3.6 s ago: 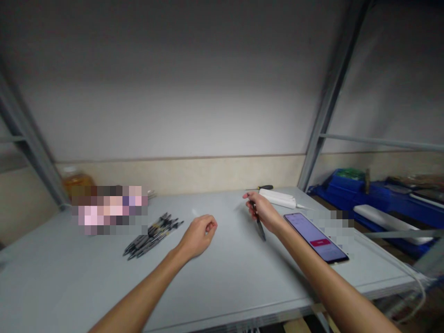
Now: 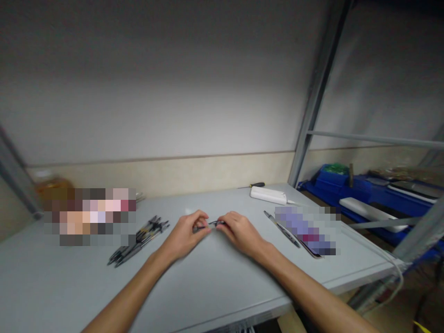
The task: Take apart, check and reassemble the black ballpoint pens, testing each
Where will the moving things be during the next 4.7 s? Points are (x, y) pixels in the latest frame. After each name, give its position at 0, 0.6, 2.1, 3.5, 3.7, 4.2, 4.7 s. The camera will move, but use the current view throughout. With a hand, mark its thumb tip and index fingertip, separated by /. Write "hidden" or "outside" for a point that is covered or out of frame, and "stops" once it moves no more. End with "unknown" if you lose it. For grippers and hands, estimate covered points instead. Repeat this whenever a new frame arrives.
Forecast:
black ballpoint pen: (212, 225) (214, 221) (218, 224) (214, 217) (214, 216) (211, 215) (207, 211)
left hand: (210, 230)/(210, 222) (208, 224)/(209, 221) (216, 230)/(217, 227) (202, 213)/(200, 223) (200, 212)/(198, 221) (196, 207)/(191, 229) (190, 206)/(185, 227)
right hand: (219, 226)/(217, 224) (224, 225)/(223, 225) (226, 219)/(230, 224) (225, 217)/(226, 213) (228, 214)/(228, 217) (229, 212)/(227, 210) (234, 206)/(233, 202)

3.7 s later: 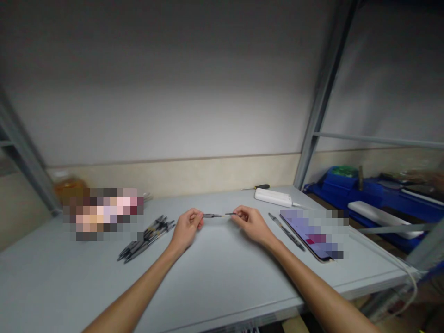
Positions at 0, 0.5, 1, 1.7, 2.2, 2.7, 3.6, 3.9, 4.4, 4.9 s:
black ballpoint pen: (219, 216) (216, 214) (212, 211) (212, 211) (216, 214) (221, 216) (220, 215) (221, 215) (224, 218) (226, 223)
left hand: (205, 211)/(203, 220) (201, 207)/(197, 228) (195, 205)/(191, 226) (194, 206)/(191, 226) (199, 207)/(195, 229) (211, 216)/(207, 220) (207, 215)/(204, 218) (208, 215)/(204, 217) (211, 221)/(211, 223) (214, 223)/(213, 239)
right hand: (233, 214)/(233, 217) (233, 213)/(231, 210) (239, 206)/(238, 202) (240, 205)/(240, 204) (237, 209)/(236, 207) (234, 206)/(238, 227) (233, 211)/(234, 221) (231, 217)/(230, 211) (236, 215)/(240, 226) (231, 216)/(234, 225)

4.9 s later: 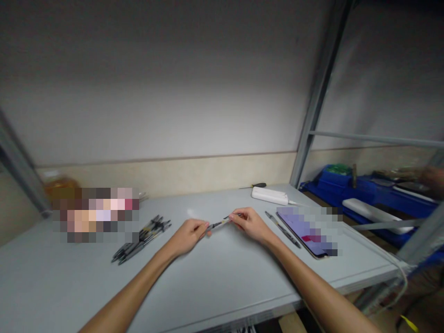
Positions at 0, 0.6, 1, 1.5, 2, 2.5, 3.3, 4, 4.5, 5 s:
black ballpoint pen: (222, 222) (224, 222) (225, 219) (222, 220) (227, 214) (241, 212) (240, 210) (238, 210) (238, 210) (249, 214)
left hand: (211, 223)/(209, 239) (210, 223)/(212, 226) (213, 225)/(214, 224) (212, 221)/(210, 231) (220, 228)/(219, 227) (185, 224)/(190, 216) (167, 221)/(175, 218) (169, 227)/(177, 222) stops
right hand: (228, 215)/(231, 225) (231, 216)/(238, 226) (233, 210)/(240, 223) (228, 212)/(233, 226) (233, 203)/(231, 208) (246, 181)/(247, 195) (249, 176)/(251, 190) (250, 176)/(252, 188) (250, 176)/(252, 188) (241, 200)/(235, 192)

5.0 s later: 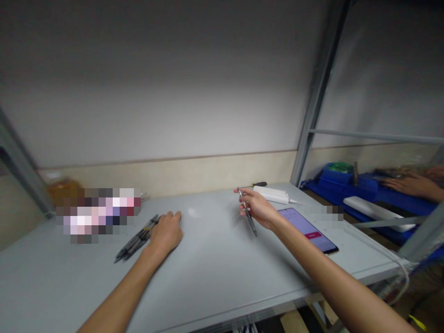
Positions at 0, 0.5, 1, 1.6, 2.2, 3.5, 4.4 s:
black ballpoint pen: (248, 213) (260, 215) (272, 214) (282, 232) stops
black ballpoint pen: hidden hidden hidden (175, 223) (183, 223) (211, 225) (220, 224)
left hand: (173, 225)/(179, 221) (173, 225)/(178, 222) (174, 225)/(179, 222) (170, 229)/(176, 221) (173, 231)/(182, 223) (210, 226)/(213, 223) (209, 232)/(217, 225)
right hand: (240, 199)/(234, 191) (264, 217)/(260, 217) (279, 215)/(273, 215) (247, 227)/(245, 226) (252, 225)/(253, 221) (218, 226)/(219, 226) (222, 226)/(226, 230)

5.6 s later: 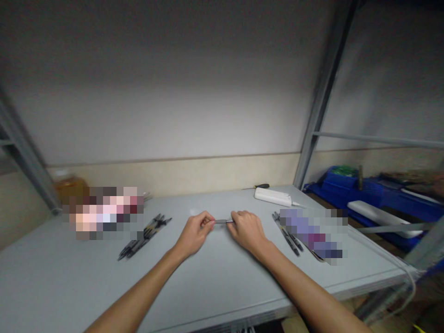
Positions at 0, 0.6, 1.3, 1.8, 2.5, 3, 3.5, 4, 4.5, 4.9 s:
black ballpoint pen: (221, 221) (220, 214) (217, 215) (213, 211) (213, 210) (213, 211) (212, 212) (212, 211) (212, 211) (219, 213)
left hand: (216, 221)/(215, 224) (207, 212)/(206, 219) (201, 207)/(197, 229) (199, 206)/(193, 221) (198, 205)/(191, 220) (199, 206)/(193, 221) (199, 206)/(193, 221) (199, 206)/(192, 221) (199, 206)/(192, 221) (207, 210)/(204, 223)
right hand: (229, 222)/(233, 221) (231, 215)/(231, 214) (233, 216)/(234, 212) (240, 206)/(240, 201) (244, 203)/(245, 202) (243, 203)/(244, 203) (243, 204)/(243, 203) (244, 203)/(245, 201) (242, 204)/(244, 202) (236, 210)/(236, 207)

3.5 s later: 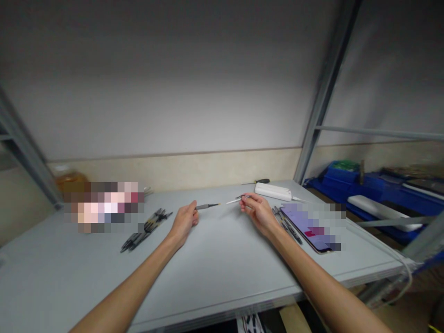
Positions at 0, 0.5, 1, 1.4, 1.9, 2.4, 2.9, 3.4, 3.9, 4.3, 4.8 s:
black ballpoint pen: (212, 205) (212, 205) (212, 205) (218, 207) (222, 208) (220, 210) (221, 209) (220, 209) (217, 211) (222, 212) (223, 211)
left hand: (199, 200)/(193, 215) (199, 200)/(192, 214) (199, 200)/(192, 215) (207, 204)/(204, 217) (210, 210)/(207, 212) (208, 210)/(203, 210) (208, 208)/(204, 209) (208, 209)/(207, 208) (206, 208)/(204, 212) (208, 211)/(210, 210) (213, 217)/(213, 215)
right hand: (242, 197)/(242, 197) (244, 197)/(245, 195) (241, 198)/(243, 196) (235, 204)/(236, 201) (236, 199)/(241, 222) (235, 202)/(238, 220) (234, 202)/(234, 218) (233, 204)/(234, 216) (228, 214)/(228, 214) (233, 207)/(235, 219) (234, 203)/(238, 214)

